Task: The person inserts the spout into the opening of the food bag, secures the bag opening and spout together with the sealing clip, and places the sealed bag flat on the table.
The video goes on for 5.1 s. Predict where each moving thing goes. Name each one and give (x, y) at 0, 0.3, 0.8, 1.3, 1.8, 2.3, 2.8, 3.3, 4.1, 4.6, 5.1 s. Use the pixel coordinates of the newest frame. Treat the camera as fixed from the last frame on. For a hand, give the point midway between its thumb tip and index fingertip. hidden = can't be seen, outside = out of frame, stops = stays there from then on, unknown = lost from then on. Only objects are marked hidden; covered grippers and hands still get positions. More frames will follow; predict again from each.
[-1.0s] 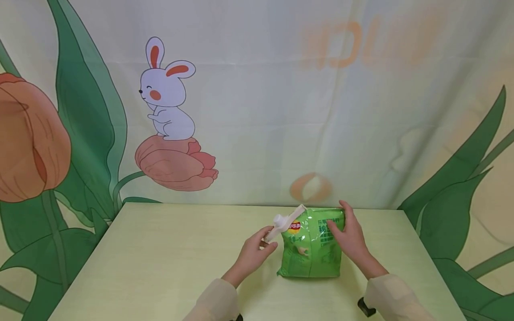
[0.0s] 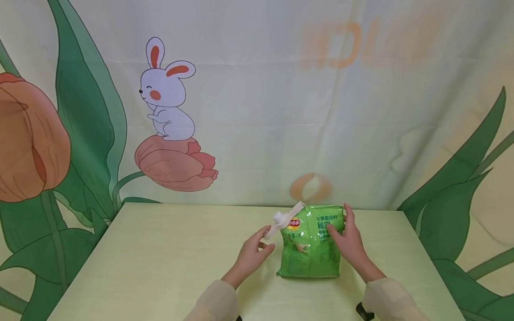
green chip bag with white spout clip: (310, 241) (310, 241) (311, 240) (311, 240) (310, 240) (307, 244) (307, 245) (305, 250) (304, 254) (302, 259) (302, 260)
left hand: (265, 226) (265, 226) (265, 226) (265, 225) (264, 226) (262, 226) (262, 226) (261, 229) (260, 231) stops
right hand: (322, 208) (322, 208) (322, 209) (322, 210) (321, 210) (318, 212) (318, 213) (316, 217) (313, 221) (311, 225) (310, 227)

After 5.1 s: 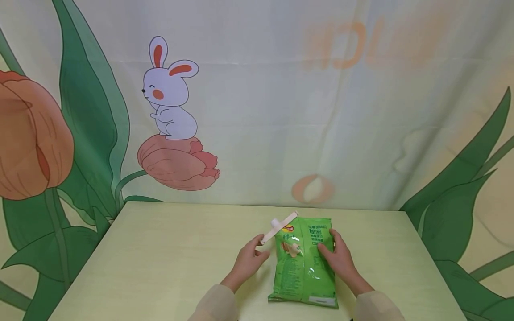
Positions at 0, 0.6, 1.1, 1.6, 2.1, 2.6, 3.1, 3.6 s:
right hand: (312, 227) (311, 229) (309, 231) (309, 231) (309, 232) (310, 232) (304, 232) (294, 239)

